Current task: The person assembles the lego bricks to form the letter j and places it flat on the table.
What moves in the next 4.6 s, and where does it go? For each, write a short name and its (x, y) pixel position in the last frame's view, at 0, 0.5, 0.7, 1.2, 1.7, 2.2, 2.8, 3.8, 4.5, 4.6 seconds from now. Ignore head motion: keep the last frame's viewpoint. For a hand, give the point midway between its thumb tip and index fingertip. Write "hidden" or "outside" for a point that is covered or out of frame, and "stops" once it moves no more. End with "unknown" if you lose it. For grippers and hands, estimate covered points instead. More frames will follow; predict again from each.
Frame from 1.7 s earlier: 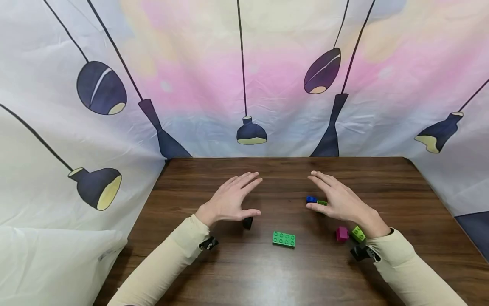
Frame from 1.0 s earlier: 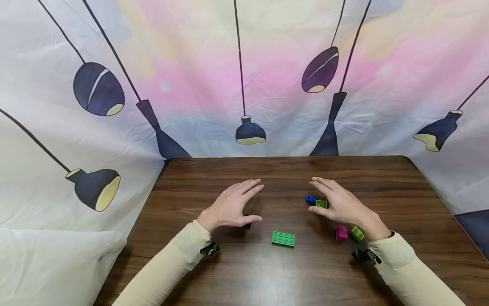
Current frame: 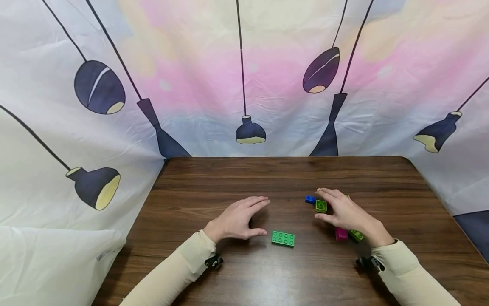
left hand: (263, 217) (265, 225) (267, 229) (271, 237) (272, 239) stops
right hand: (311, 204) (310, 205) (310, 206) (311, 207) (312, 207) (312, 209) (312, 209) (311, 213) stops

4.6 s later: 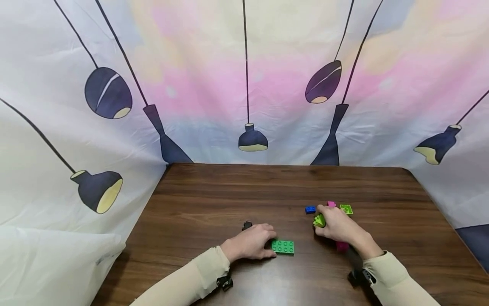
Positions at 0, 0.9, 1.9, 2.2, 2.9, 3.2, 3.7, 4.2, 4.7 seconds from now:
lime green square brick: (319, 221) (307, 225) (300, 234) (301, 236) (299, 241) (298, 243) stops
right hand: (312, 224) (297, 228) (291, 236) (292, 239) (288, 242) (287, 245) (287, 247) stops

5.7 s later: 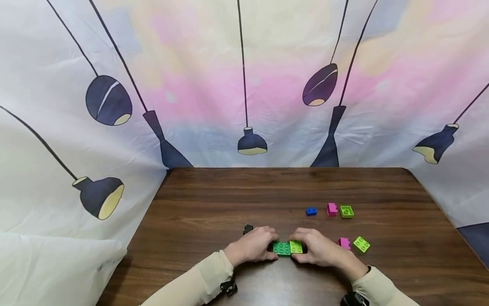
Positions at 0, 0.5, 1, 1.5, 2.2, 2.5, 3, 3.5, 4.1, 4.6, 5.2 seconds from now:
left hand: (271, 252) (271, 253) (271, 254) (272, 254) (271, 252) (268, 245) (261, 237) (255, 231) (247, 231) stops

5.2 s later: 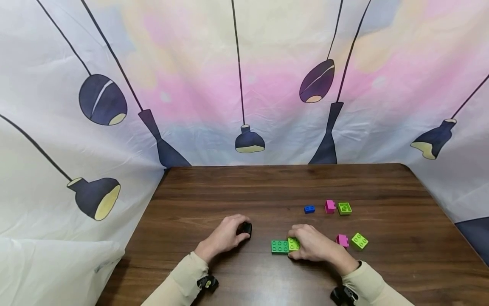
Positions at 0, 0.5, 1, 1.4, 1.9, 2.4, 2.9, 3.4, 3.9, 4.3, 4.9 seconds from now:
black brick: (246, 228) (246, 229) (248, 229) (252, 231) (257, 235) (259, 237) (262, 240) (265, 243) stops
left hand: (244, 230) (244, 232) (248, 229) (253, 230) (258, 235) (260, 237) (263, 240) (266, 243) stops

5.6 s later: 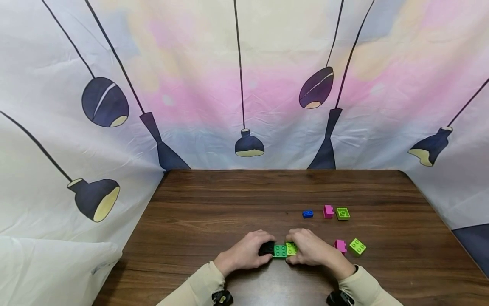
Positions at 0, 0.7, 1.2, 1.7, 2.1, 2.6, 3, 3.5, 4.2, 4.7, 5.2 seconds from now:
right hand: (282, 257) (282, 257) (282, 257) (281, 256) (281, 256) (280, 255) (280, 255) (279, 255) (279, 252) (290, 234) (306, 216)

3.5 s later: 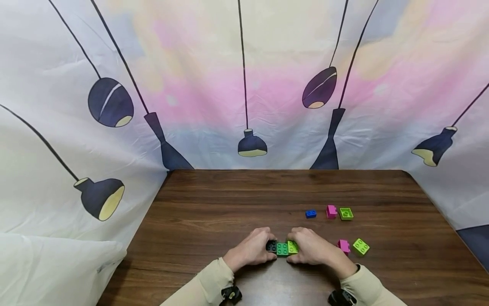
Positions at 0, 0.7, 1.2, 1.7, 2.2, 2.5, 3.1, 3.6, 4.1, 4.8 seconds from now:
right hand: (282, 255) (282, 251) (293, 233) (310, 216) (319, 211) (323, 209) (331, 209) (333, 210) (336, 212) (337, 216)

